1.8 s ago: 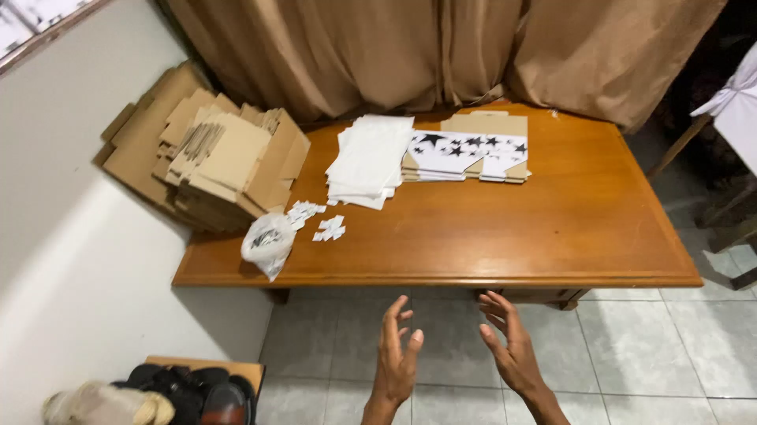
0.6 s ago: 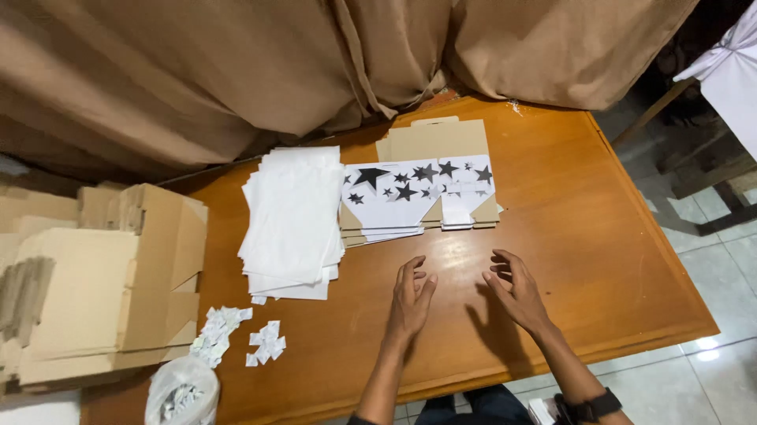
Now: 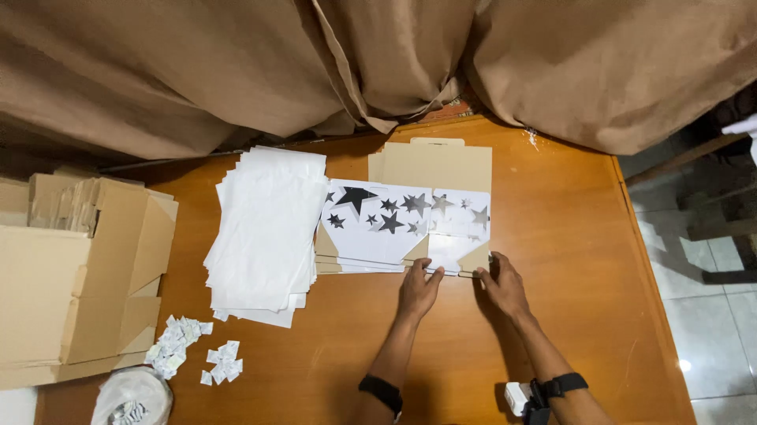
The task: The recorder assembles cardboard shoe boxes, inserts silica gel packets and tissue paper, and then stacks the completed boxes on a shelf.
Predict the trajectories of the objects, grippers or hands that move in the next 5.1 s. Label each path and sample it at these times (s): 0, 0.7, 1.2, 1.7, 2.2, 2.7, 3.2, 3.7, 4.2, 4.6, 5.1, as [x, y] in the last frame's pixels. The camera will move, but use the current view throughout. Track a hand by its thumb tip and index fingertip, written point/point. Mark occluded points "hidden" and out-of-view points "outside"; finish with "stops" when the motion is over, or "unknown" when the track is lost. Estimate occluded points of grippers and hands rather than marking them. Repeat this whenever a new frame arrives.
white shoe box with black stars: [409, 214] [417, 202] [423, 232] [447, 241] [421, 333] [403, 319] [395, 341] [398, 357] [414, 353] [419, 354] [427, 362]
left hand: [442, 269]/[428, 261] [442, 253]/[430, 239] [415, 285]/[419, 250] [418, 302]/[419, 287] [429, 345]/[421, 316] [381, 359]/[379, 324] [310, 355]/[308, 332] [305, 363]/[301, 335] [338, 345]/[340, 329] [388, 323]/[383, 314] [422, 339]/[399, 312]
right hand: [478, 268]/[493, 254] [485, 251]/[491, 236] [513, 270]/[509, 250] [454, 361]/[460, 281] [414, 412]/[431, 322] [418, 352]/[417, 326] [459, 354]/[453, 319] [469, 367]/[458, 333] [467, 386]/[464, 338] [456, 393]/[459, 342] [469, 397]/[457, 350]

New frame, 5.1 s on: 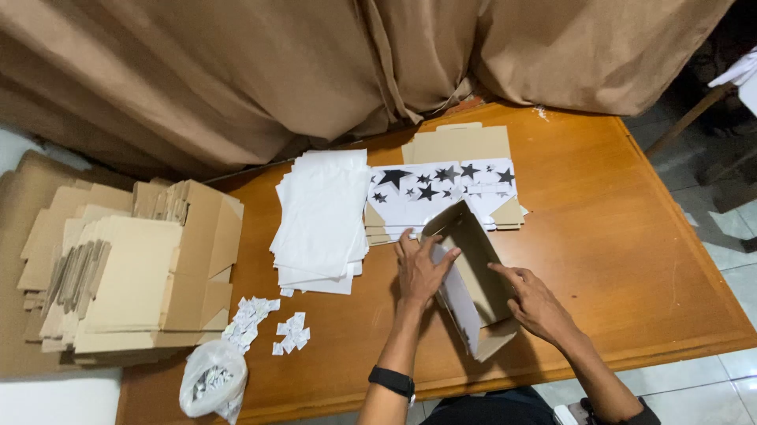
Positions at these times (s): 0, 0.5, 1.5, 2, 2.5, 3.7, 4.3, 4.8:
white shoe box with black stars: [468, 280] [467, 283] [434, 288] [449, 280] [457, 289] [451, 289] [457, 289] [460, 292]
left hand: [460, 253]/[438, 240] [441, 242]/[416, 234] [400, 294]/[360, 289] [389, 295]/[373, 272] [403, 312]/[390, 278] [392, 298]/[381, 277] [411, 321]/[387, 283] [411, 318]/[396, 289]
right hand: [510, 302]/[493, 263] [493, 311]/[508, 259] [506, 298]/[500, 265] [520, 277]/[515, 256] [486, 309]/[500, 253] [504, 295]/[487, 260] [527, 285]/[510, 255] [524, 294]/[508, 258]

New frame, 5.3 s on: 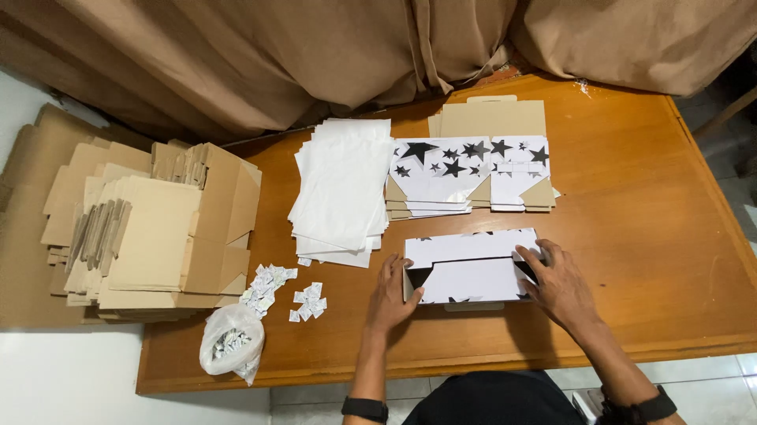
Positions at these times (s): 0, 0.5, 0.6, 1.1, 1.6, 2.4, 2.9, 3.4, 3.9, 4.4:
left hand: [422, 290]/[409, 262] [421, 303]/[409, 262] [424, 309]/[410, 264] [420, 297]/[407, 259] [424, 286]/[409, 251] [432, 282]/[410, 250] [432, 286]/[418, 250] [440, 299]/[420, 252] stops
right hand: [522, 282]/[518, 246] [513, 284]/[523, 233] [519, 278]/[534, 229] [476, 299]/[473, 265] [477, 295]/[477, 260] [494, 281]/[496, 254] [498, 282]/[487, 258] [520, 299]/[542, 237] [511, 299]/[505, 250] [502, 302]/[502, 270]

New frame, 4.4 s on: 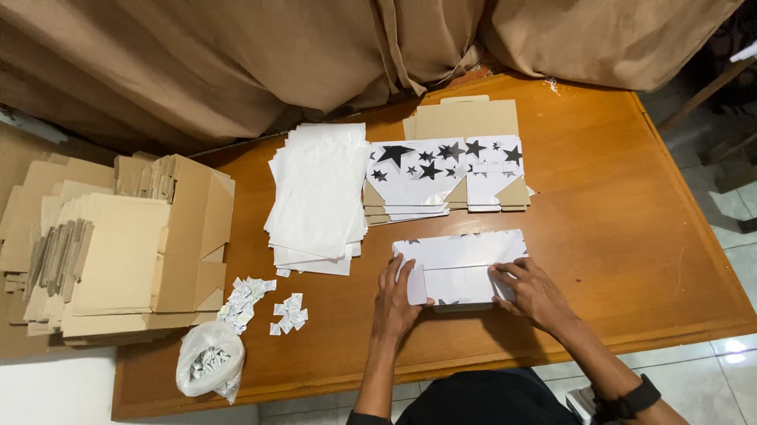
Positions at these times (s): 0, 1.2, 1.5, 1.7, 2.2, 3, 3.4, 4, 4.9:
white shoe box with black stars: [461, 269] [461, 261] [460, 260] [459, 261] [457, 264] [462, 240] [459, 228] [466, 253] [492, 249]
left hand: [434, 304]/[413, 262] [417, 301]/[429, 272] [426, 305]/[430, 275] [432, 304]/[430, 271] [427, 291]/[413, 260] [394, 280]/[371, 252] [402, 281]/[380, 257] [397, 283]/[392, 274] [415, 276]/[419, 275]
right hand: [494, 300]/[492, 268] [491, 295]/[494, 265] [491, 296]/[494, 264] [491, 295]/[494, 263] [500, 285]/[497, 261] [556, 247]/[553, 221] [523, 268]/[539, 245] [533, 291]/[548, 274] [505, 288]/[540, 266]

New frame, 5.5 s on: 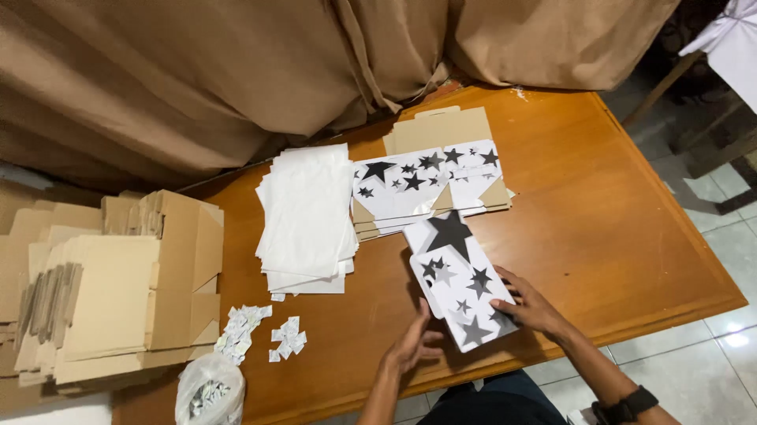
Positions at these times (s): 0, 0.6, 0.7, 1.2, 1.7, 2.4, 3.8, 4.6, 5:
white shoe box with black stars: [460, 281] [465, 286] [466, 288] [464, 273] [462, 278] [466, 267] [472, 241] [467, 247] [467, 247]
left hand: [420, 302]/[429, 306] [391, 275]/[384, 263] [398, 275]/[396, 265] [418, 311]/[401, 297] [411, 318]/[406, 296] [394, 239]/[391, 241] [449, 280]/[419, 266] [386, 315]/[359, 311] [316, 381]/[301, 372]
right hand: [493, 303]/[497, 267] [525, 289]/[548, 283] [520, 291]/[540, 289] [513, 262]/[527, 240] [524, 301]/[512, 267] [508, 215]/[512, 213] [519, 246]/[523, 210] [447, 282]/[438, 247] [345, 361]/[337, 330]

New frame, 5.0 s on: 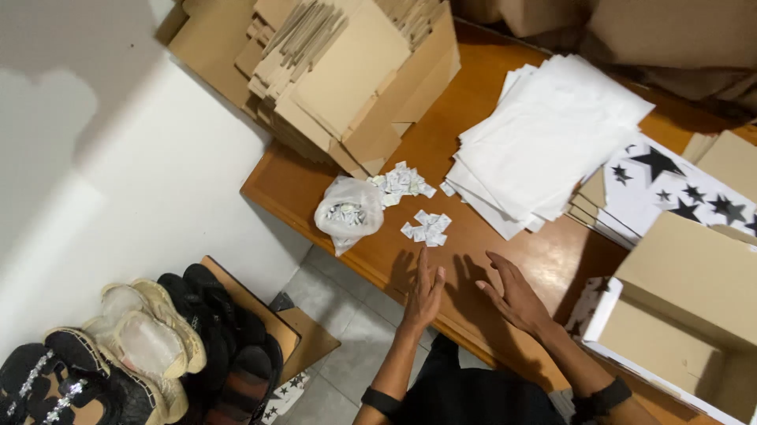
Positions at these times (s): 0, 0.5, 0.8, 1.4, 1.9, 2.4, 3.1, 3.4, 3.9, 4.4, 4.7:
white shoe box with black stars: [680, 319] [680, 319] [680, 319] [680, 319] [680, 319] [680, 319] [688, 300] [699, 306] stops
small white silica gel packet: hidden hidden [430, 238] [464, 246] [557, 294] [647, 312] [647, 312] [652, 309] [645, 294] stops
left hand: [442, 271]/[423, 246] [420, 245]/[418, 236] [426, 242]/[425, 235] [453, 239]/[455, 235] [552, 288]/[551, 288] [640, 317]/[636, 295] [614, 309]/[608, 273] [612, 300]/[596, 268] [518, 232]/[503, 220] [501, 219]/[494, 211] [496, 215]/[491, 210]
right hand: [480, 283]/[490, 252] [432, 242]/[436, 223] [432, 239]/[426, 220] [465, 246]/[467, 235] [584, 300]/[578, 288] [721, 363]/[745, 337] [695, 332]/[695, 312] [657, 322]/[653, 303] [554, 233]/[557, 221] [516, 217]/[524, 202] [524, 207]/[526, 203]

